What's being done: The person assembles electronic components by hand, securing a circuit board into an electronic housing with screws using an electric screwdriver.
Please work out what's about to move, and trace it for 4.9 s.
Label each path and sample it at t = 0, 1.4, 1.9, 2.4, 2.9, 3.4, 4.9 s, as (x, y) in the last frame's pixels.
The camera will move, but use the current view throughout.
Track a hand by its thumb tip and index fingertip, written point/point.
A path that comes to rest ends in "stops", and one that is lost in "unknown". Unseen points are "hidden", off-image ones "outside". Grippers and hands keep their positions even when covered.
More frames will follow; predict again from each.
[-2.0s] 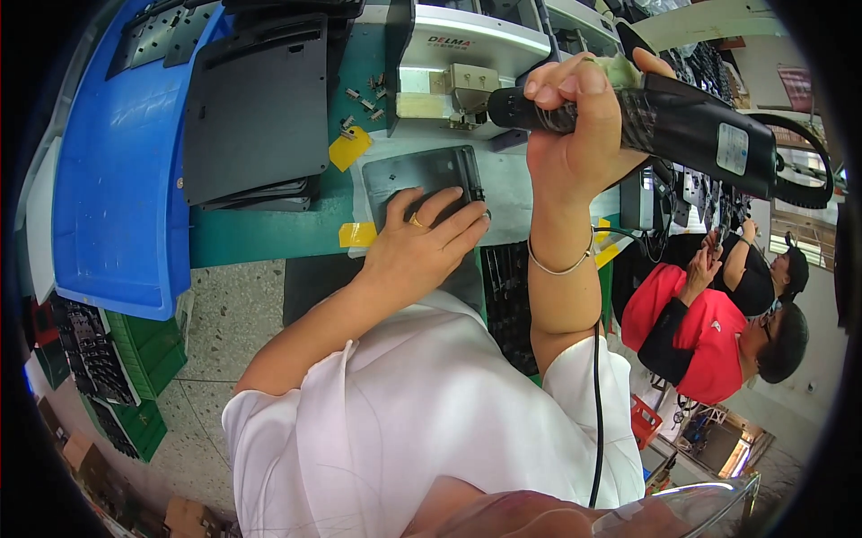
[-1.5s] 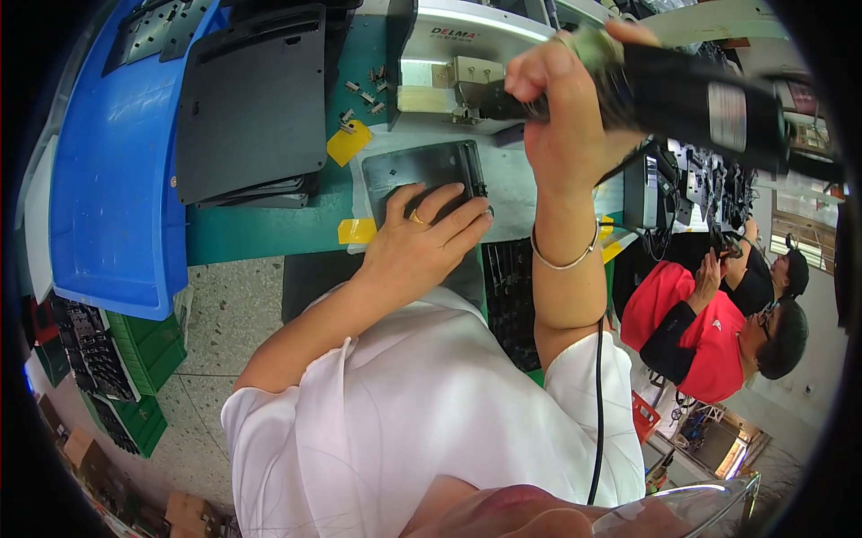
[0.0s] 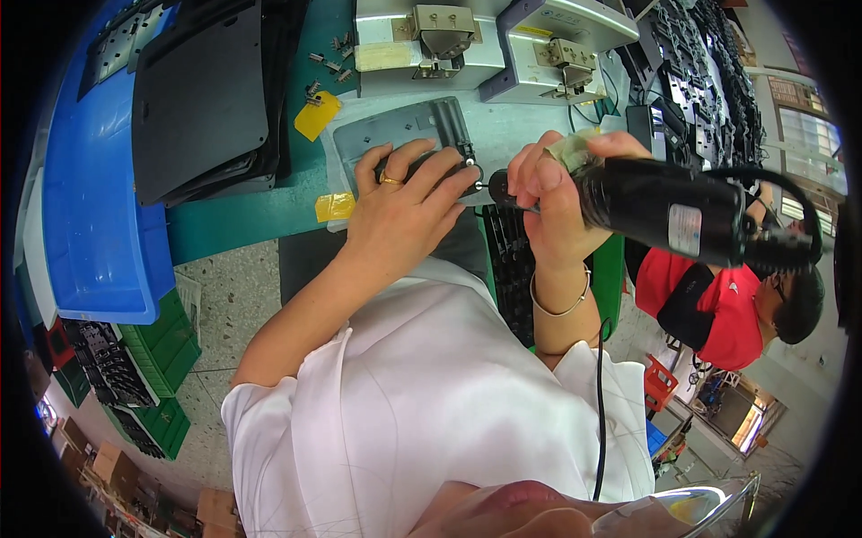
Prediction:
black electric screwdriver: (633, 202) (719, 147) (716, 139) (719, 122) (725, 129) (604, 166) (716, 158)
right hand: (536, 163)/(587, 137) (695, 91)/(729, 93) (680, 81)/(722, 80) (677, 64)/(715, 61) (693, 91)/(721, 65) (515, 153)/(556, 103) (691, 100)/(722, 105)

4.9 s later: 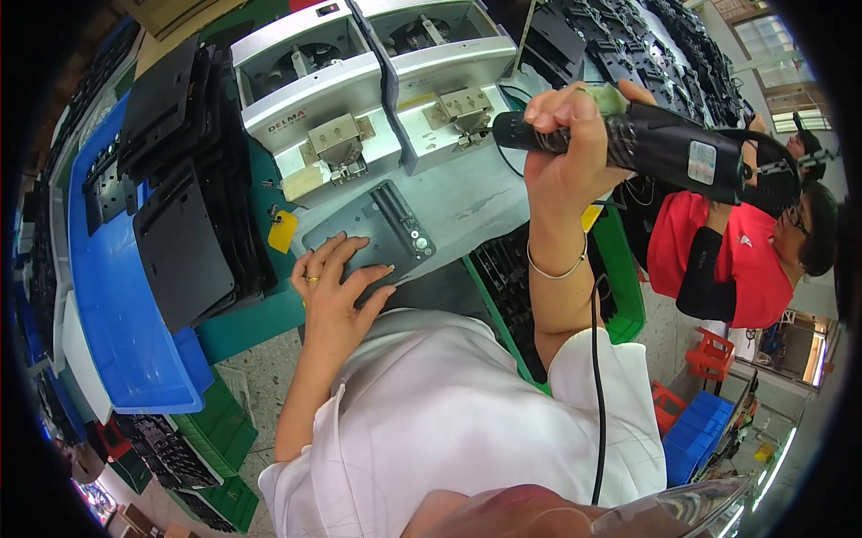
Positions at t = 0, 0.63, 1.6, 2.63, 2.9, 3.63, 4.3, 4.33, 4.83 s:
black electric screwdriver: (633, 141) (621, 137) (564, 191) (433, 250) (441, 266) (570, 207) (527, 208) (521, 209) (503, 199)
black metal plate with hinge: (369, 239) (369, 239) (369, 239) (369, 239) (369, 239) (362, 244) (143, 276) (145, 269) (180, 250)
left hand: (389, 292)/(381, 275) (389, 294)/(381, 275) (395, 282)/(384, 266) (397, 282)/(385, 267) (397, 284)/(384, 258) (378, 293)/(346, 239) (196, 305)/(126, 298) (197, 298)/(129, 292) (231, 262)/(162, 273)
right hand: (578, 95)/(622, 77) (553, 95)/(602, 73) (506, 179)/(540, 106) (363, 266)/(394, 197) (375, 255)/(413, 218) (515, 188)/(560, 140) (465, 206)/(510, 154) (461, 207)/(504, 154) (444, 200)/(482, 149)

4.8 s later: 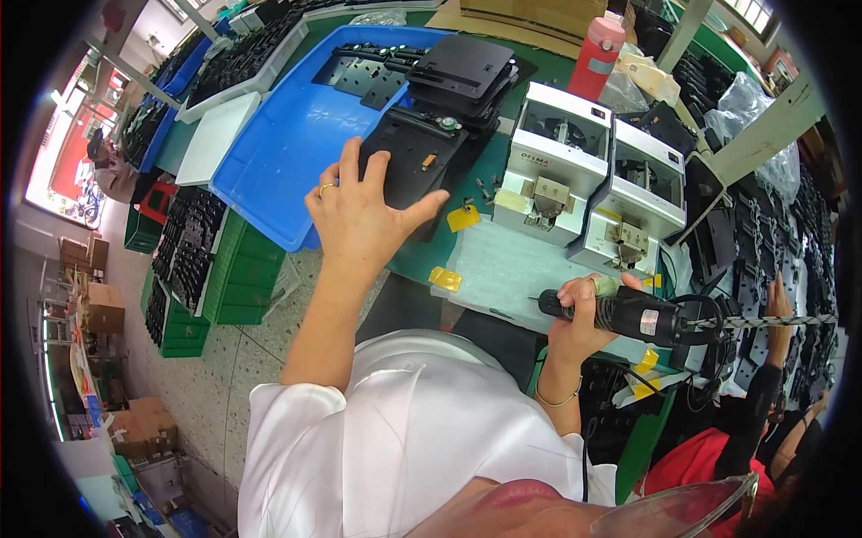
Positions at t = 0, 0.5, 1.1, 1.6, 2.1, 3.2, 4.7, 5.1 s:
black electric screwdriver: (614, 311) (614, 303) (617, 317) (652, 305) (652, 237) (680, 324) (635, 310) (625, 306)
black metal plate with hinge: (379, 78) (379, 78) (392, 86) (381, 80) (365, 80) (510, 296) (510, 275) (510, 275)
left hand: (428, 199)/(379, 157) (410, 214)/(353, 146) (404, 115)/(376, 77) (392, 109)/(374, 74) (360, 110)/(340, 76) (465, 330)/(496, 275) (522, 331)/(547, 315) (522, 330)/(545, 316)
right hand: (582, 283)/(624, 271) (582, 281)/(625, 267) (595, 289)/(632, 279) (636, 272)/(678, 264) (603, 195)/(652, 183) (660, 289)/(697, 271) (600, 278)/(639, 259) (581, 275)/(618, 265)

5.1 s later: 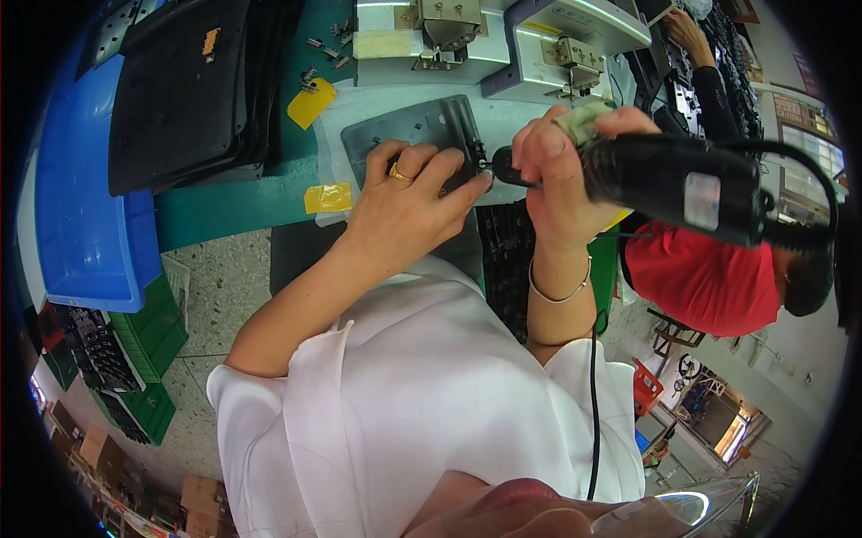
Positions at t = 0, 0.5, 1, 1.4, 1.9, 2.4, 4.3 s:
black electric screwdriver: (630, 171) (653, 148) (672, 64) (656, 31) (686, 183) (644, 196) (724, 168)
right hand: (544, 130)/(601, 108) (576, 111)/(637, 68) outside outside (602, 138)/(666, 97) (566, 161)/(627, 118) (698, 108)/(738, 117)

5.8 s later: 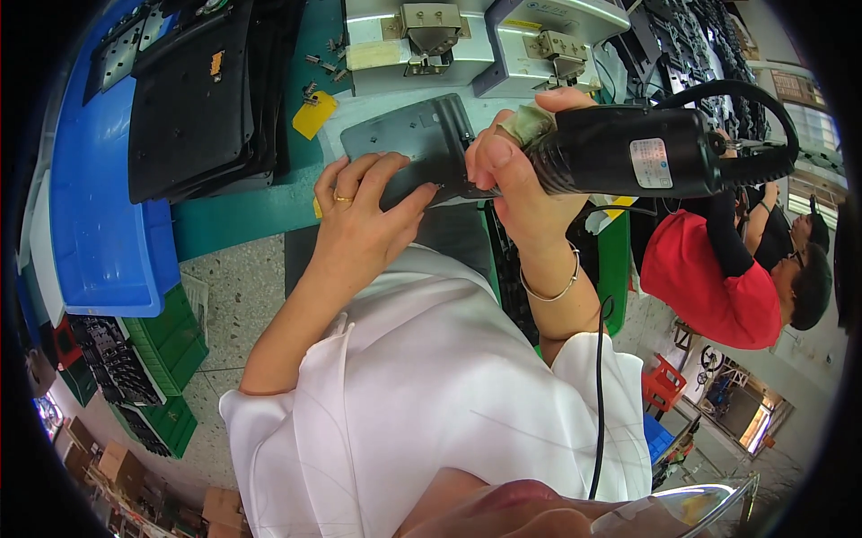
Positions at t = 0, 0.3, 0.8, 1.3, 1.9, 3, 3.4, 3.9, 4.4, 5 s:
black electric screwdriver: (593, 153) (577, 153) (519, 170) (727, 168) (713, 118) (679, 169) (662, 164) (655, 176) (638, 170) (644, 172)
left hand: (408, 218)/(430, 196) (409, 219)/(431, 197) (415, 219)/(430, 190) (417, 217)/(425, 192) (417, 218)/(425, 190) (457, 184)/(451, 145) (442, 185)/(438, 168) (434, 185)/(426, 171) (434, 186)/(426, 178) (436, 187)/(424, 179)
right hand: (488, 142)/(533, 92) (467, 149)/(512, 102) (425, 160)/(466, 128) (702, 106)/(742, 110) (665, 61)/(708, 60) (663, 140)/(704, 86) (618, 131)/(661, 72) (610, 142)/(668, 80) (581, 140)/(645, 70) (587, 138)/(642, 76)

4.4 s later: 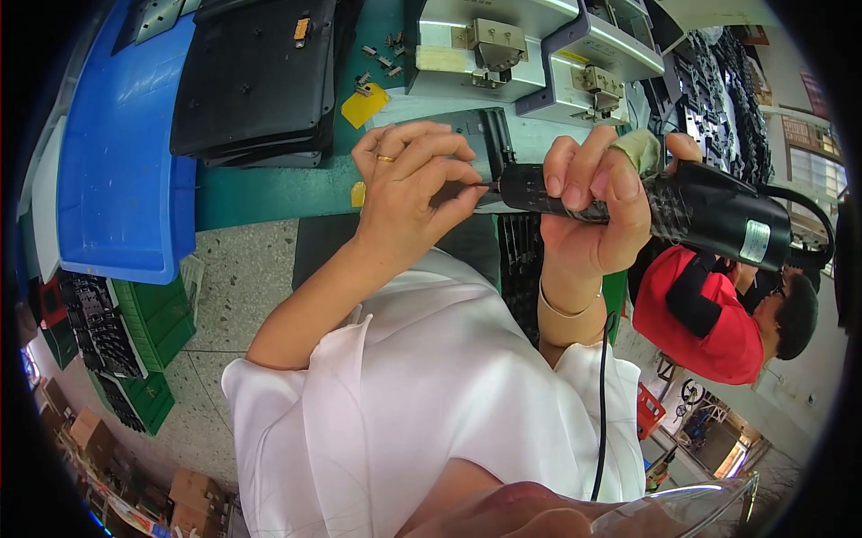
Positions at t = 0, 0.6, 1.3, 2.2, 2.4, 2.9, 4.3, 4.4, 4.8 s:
black electric screwdriver: (667, 202) (669, 204) (651, 191) (641, 194) (639, 194) (618, 200) (669, 246) (675, 247) (669, 253)
left hand: (472, 193)/(468, 183) (473, 194)/(465, 184) (472, 195)/(465, 176) (461, 204)/(449, 189) (461, 203)/(452, 192) (429, 207)/(422, 204) (490, 173)/(489, 164) (522, 169)/(519, 160) (519, 171)/(524, 145)
right hand: (628, 172)/(681, 121) (629, 170)/(676, 125) (619, 159)/(659, 114) (613, 166)/(649, 118) (607, 169)/(645, 119) (560, 169)/(613, 131) (632, 210)/(668, 193) (650, 211)/(679, 200) (647, 217)/(671, 208)

